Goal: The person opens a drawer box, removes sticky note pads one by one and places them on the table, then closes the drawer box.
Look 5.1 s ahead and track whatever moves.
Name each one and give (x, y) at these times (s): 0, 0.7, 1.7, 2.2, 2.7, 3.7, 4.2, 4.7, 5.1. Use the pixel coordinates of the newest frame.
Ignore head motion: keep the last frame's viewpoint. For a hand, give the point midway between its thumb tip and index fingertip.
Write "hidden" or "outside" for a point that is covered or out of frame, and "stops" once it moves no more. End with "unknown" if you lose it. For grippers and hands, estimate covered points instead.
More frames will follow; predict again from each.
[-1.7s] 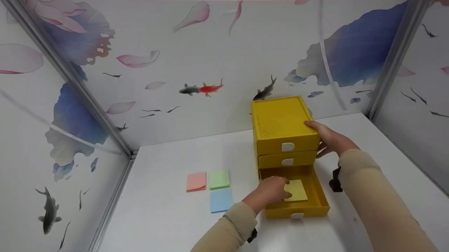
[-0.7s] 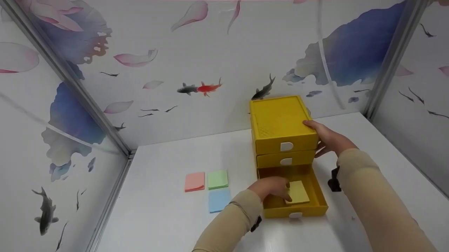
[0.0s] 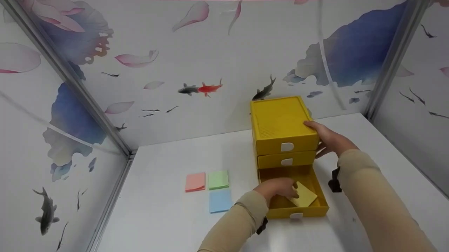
yellow sticky note pad: (303, 195) (304, 196) (307, 196) (302, 193) (288, 188) (257, 188) (237, 189) (217, 191) (201, 193)
left hand: (300, 193) (301, 193) (301, 196) (297, 184) (285, 178) (255, 179) (236, 184) (213, 188) (198, 189)

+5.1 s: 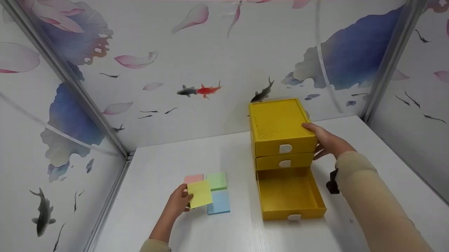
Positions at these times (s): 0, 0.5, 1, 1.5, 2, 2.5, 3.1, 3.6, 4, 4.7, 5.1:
yellow sticky note pad: (199, 194) (193, 199) (194, 204) stops
left hand: (197, 190) (189, 194) (190, 201) (189, 204) (188, 204) (188, 204) (189, 202) (203, 195) (223, 192) (255, 196) (270, 203)

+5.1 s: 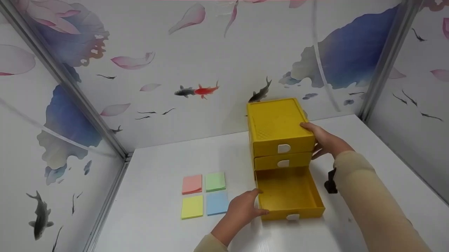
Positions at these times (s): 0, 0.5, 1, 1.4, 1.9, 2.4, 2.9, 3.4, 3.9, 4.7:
yellow plastic drawer with white tab: (289, 195) (289, 195) (289, 193) (289, 192) (288, 190) (287, 188) (287, 187) (287, 187) (285, 184) (284, 182)
left hand: (268, 203) (267, 213) (266, 210) (267, 208) (267, 204) (265, 199) (264, 197) (266, 196) (264, 191) (261, 185)

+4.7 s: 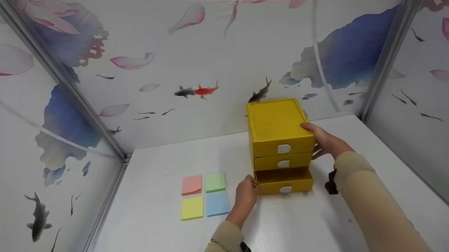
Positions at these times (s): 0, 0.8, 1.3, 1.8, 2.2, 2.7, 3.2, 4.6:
left hand: (261, 186) (260, 182) (260, 179) (260, 176) (259, 175) stops

